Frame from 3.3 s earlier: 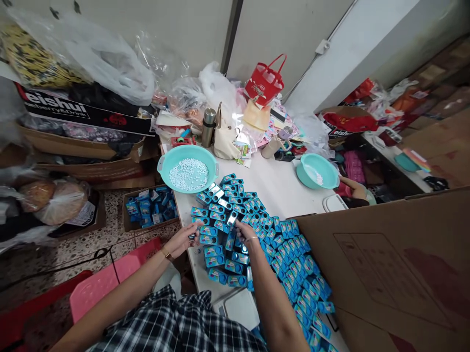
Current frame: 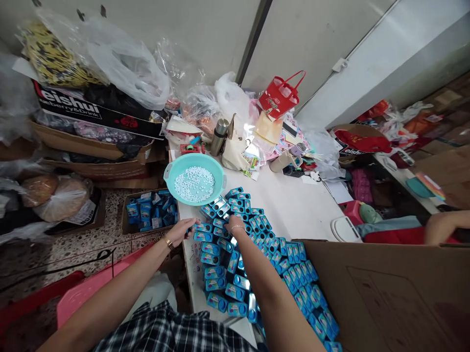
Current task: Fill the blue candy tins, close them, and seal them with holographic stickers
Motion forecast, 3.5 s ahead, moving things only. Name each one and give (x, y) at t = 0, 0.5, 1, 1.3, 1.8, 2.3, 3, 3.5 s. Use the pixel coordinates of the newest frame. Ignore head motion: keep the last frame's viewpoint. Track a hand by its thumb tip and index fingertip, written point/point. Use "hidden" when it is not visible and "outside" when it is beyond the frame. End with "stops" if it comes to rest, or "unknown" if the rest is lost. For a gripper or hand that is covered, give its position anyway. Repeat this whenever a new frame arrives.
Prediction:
handful of blue round caps: (189, 232) (186, 235) (183, 239) (181, 241) (181, 249) (202, 260) hidden hidden
left hand: (198, 220)/(200, 225) (212, 222)/(210, 219) unknown

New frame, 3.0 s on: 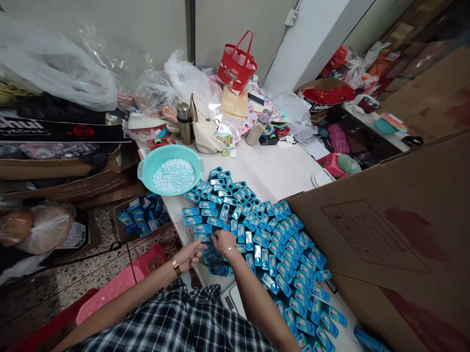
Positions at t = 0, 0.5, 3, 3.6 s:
left hand: (204, 235)/(205, 249) (198, 229)/(194, 243) outside outside

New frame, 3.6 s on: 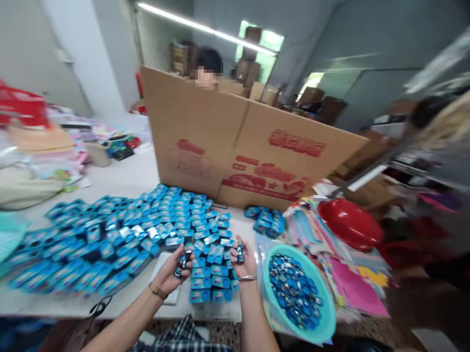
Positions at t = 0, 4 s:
handful of blue round caps: (239, 253) (130, 213)
left hand: (189, 246)/(190, 251) (92, 209)/(91, 211)
right hand: (245, 240)/(238, 237) (127, 205)/(128, 208)

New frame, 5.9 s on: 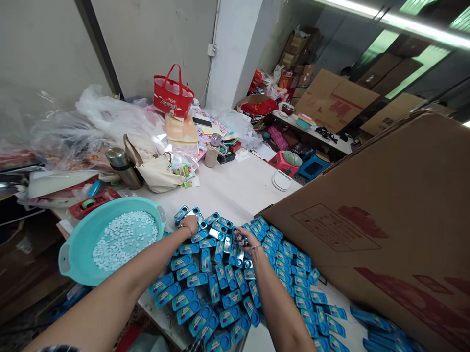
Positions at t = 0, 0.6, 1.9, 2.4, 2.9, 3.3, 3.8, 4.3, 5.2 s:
handful of blue round caps: (242, 240) (235, 232) (248, 240) (241, 229) (246, 233) (249, 236) (254, 241) hidden hidden
right hand: (239, 227)/(237, 229) (228, 223)/(228, 225) (246, 227)/(243, 229) (239, 217)/(238, 222) (231, 216)/(233, 216) (233, 216)/(233, 217) (252, 226)/(251, 230) (240, 227)/(241, 229) (235, 220)/(238, 223)

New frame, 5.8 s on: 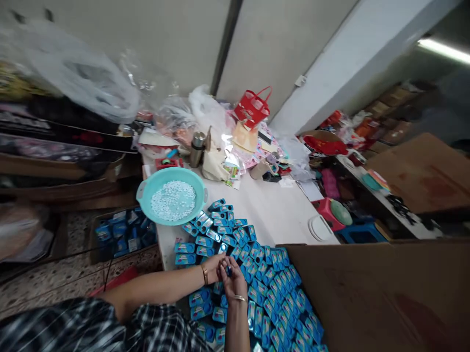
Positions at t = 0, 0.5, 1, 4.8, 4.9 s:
handful of blue round caps: (228, 268) (208, 254) hidden hidden hidden
left hand: (230, 250)/(226, 263) (204, 244)/(206, 253) (189, 233)/(187, 238) unknown
right hand: (226, 265)/(227, 259) (204, 251)/(207, 251) (204, 229)/(206, 225) unknown

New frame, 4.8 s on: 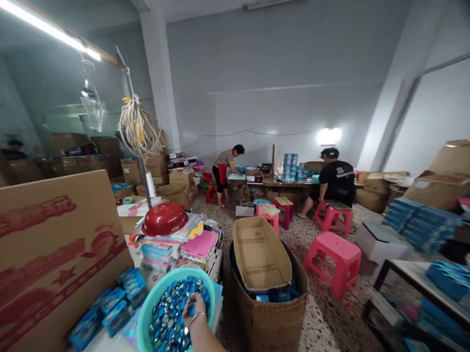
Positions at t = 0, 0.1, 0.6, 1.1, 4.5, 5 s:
handful of blue round caps: (192, 308) (185, 323) outside hidden hidden hidden

